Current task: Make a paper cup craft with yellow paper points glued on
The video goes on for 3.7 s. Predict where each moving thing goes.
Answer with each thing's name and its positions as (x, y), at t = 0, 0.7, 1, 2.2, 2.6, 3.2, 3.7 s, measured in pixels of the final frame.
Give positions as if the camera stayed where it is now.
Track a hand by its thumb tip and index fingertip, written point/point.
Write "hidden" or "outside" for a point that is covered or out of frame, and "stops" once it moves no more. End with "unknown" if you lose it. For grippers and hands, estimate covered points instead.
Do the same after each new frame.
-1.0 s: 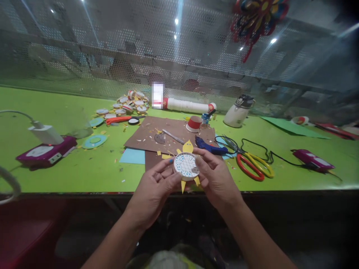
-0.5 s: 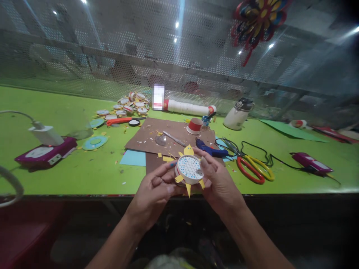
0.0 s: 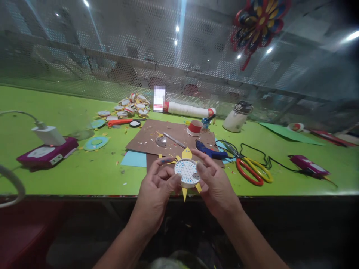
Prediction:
dotted paper cup turtle with yellow paper points: (187, 173) (189, 173) (191, 173) (190, 164) (184, 158) (182, 157) (185, 159)
left hand: (181, 174)/(173, 161) (186, 174)/(190, 167) (191, 173)/(193, 169) (189, 165)/(190, 166) (183, 160)/(184, 158) (183, 158)/(181, 156) (184, 158)/(186, 156)
right hand: (196, 163)/(193, 151) (194, 173)/(200, 142) (215, 149)/(209, 132) (213, 170)/(213, 177) (184, 175)/(181, 179) (180, 175)/(176, 176) (184, 177)/(180, 175)

